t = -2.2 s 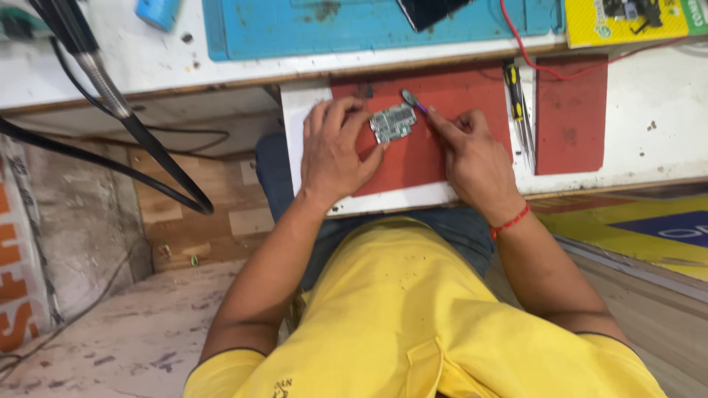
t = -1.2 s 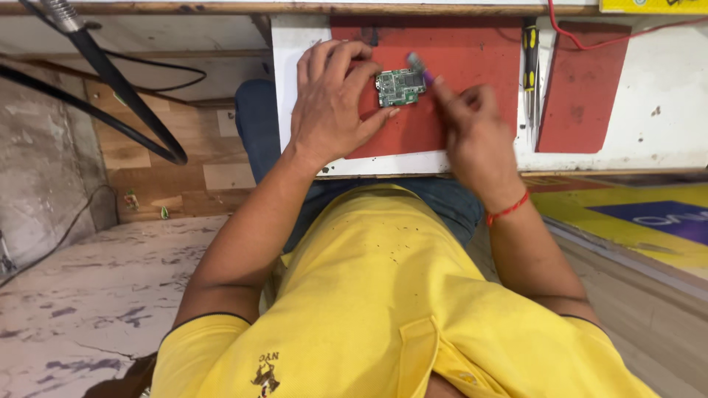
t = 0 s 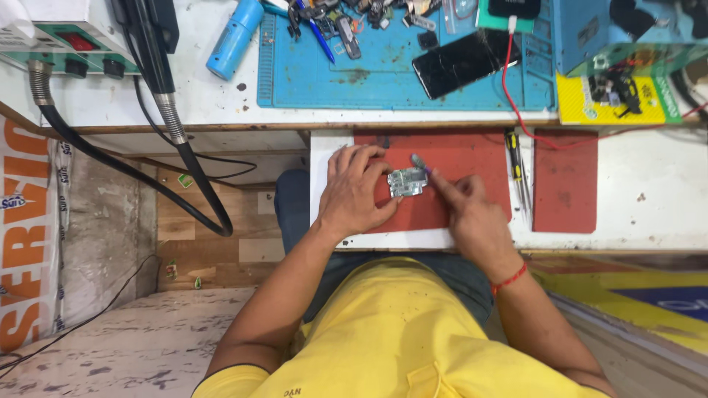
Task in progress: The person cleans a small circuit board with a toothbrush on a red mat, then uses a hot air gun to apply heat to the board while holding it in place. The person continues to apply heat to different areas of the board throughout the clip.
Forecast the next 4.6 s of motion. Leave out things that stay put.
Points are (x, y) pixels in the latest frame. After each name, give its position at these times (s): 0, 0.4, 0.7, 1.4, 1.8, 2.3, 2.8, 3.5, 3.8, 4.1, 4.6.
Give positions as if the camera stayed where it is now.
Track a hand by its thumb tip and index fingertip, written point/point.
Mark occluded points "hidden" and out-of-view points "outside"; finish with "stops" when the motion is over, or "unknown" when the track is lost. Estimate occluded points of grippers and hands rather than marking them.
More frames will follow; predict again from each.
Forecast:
purple toothbrush: (426, 170) (424, 168) (434, 165) (431, 165) (421, 179) (423, 173) (423, 169) (423, 165) (417, 190) (408, 189) (420, 190)

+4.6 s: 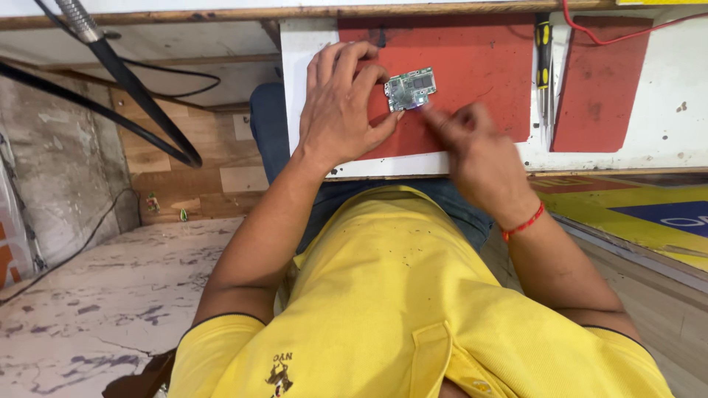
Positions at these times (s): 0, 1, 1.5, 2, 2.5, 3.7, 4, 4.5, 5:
purple toothbrush: (417, 105) (440, 85) (438, 84) (423, 97) (428, 92) (439, 78) (423, 93) (409, 103) (396, 101)
left hand: (396, 116)/(381, 85) (393, 115)/(379, 82) (395, 117)/(377, 87) (394, 118)/(376, 86) (392, 117)/(376, 85) (394, 112)/(375, 89) (395, 106)/(377, 79) (393, 109)/(378, 77) (391, 108)/(375, 70)
right hand: (459, 135)/(435, 99) (463, 129)/(444, 94) (457, 133)/(435, 95) (450, 142)/(426, 106) (464, 137)/(438, 93) (463, 132)/(436, 91) (447, 128)/(427, 96) (446, 129)/(423, 97) (439, 127)/(414, 95)

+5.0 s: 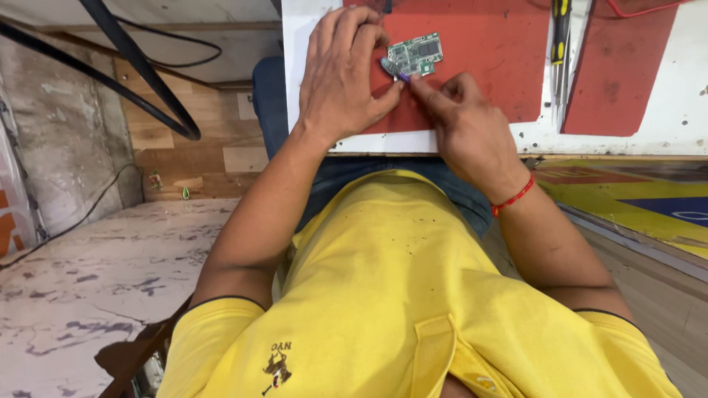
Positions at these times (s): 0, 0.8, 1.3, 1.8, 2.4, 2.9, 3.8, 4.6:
purple toothbrush: (403, 76) (413, 56) (409, 61) (438, 52) (445, 63) (446, 53) (417, 73) (440, 42)
right hand: (447, 105)/(422, 70) (451, 112)/(426, 71) (445, 115)/(417, 75) (464, 112)/(437, 71) (470, 104)/(451, 60) (468, 106)/(444, 66) (453, 106)/(428, 66) (463, 98)/(440, 56)

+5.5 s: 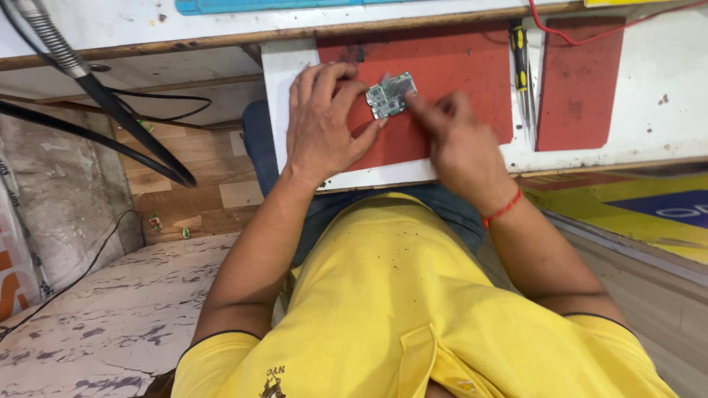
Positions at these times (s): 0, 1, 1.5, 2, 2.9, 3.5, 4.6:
purple toothbrush: (403, 93) (420, 82) (417, 79) (406, 91) (425, 86) (419, 85) (394, 94)
right hand: (437, 125)/(409, 89) (447, 133)/(415, 96) (442, 129)/(415, 97) (436, 135)/(408, 102) (460, 124)/(440, 83) (436, 131)/(414, 100) (427, 127)/(403, 94)

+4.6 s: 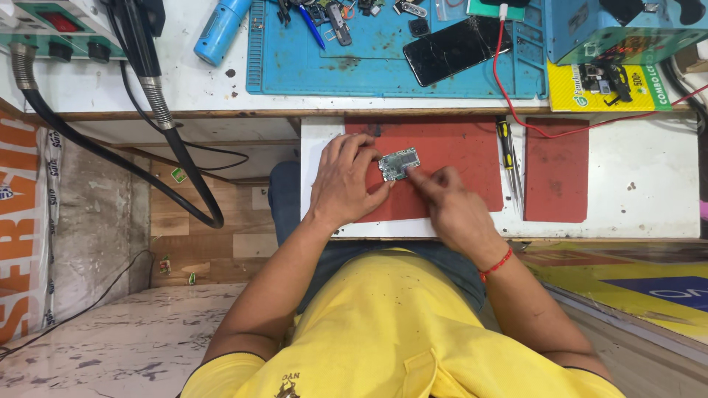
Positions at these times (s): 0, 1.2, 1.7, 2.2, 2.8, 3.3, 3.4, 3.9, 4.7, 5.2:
purple toothbrush: (404, 169) (405, 160) (411, 162) (420, 158) (403, 181) (415, 176) (428, 171) (406, 182) (397, 179) (396, 172)
right hand: (430, 198)/(411, 170) (428, 185)/(412, 157) (436, 195)/(413, 161) (444, 194)/(426, 161) (443, 209)/(412, 180) (452, 208)/(424, 177) (458, 206)/(432, 173) (442, 212)/(413, 182) (432, 207)/(405, 178) (431, 204)/(404, 173)

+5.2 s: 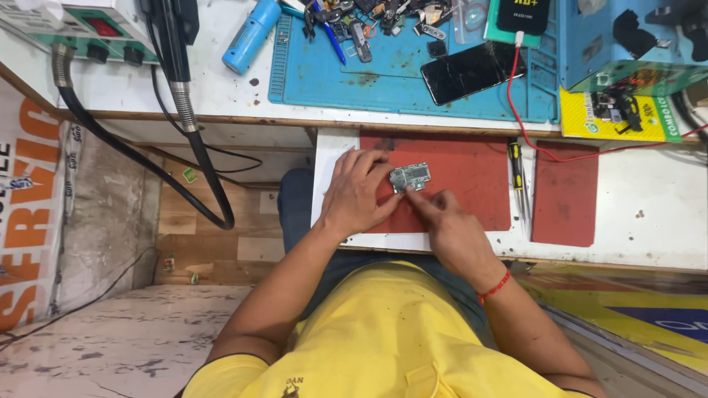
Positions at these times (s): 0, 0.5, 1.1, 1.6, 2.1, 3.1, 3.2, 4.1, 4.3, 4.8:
purple toothbrush: (405, 187) (418, 182) (412, 188) (427, 201) (408, 187) (413, 197) (418, 187) (418, 190) (434, 174) (429, 179)
right hand: (438, 220)/(413, 188) (440, 212)/(423, 183) (429, 214)/(419, 187) (437, 222)/(428, 191) (425, 216)/(411, 189) (447, 219)/(421, 188) (446, 218)/(420, 187) (446, 219)/(423, 190) (458, 219)/(433, 186) (455, 216)/(433, 185)

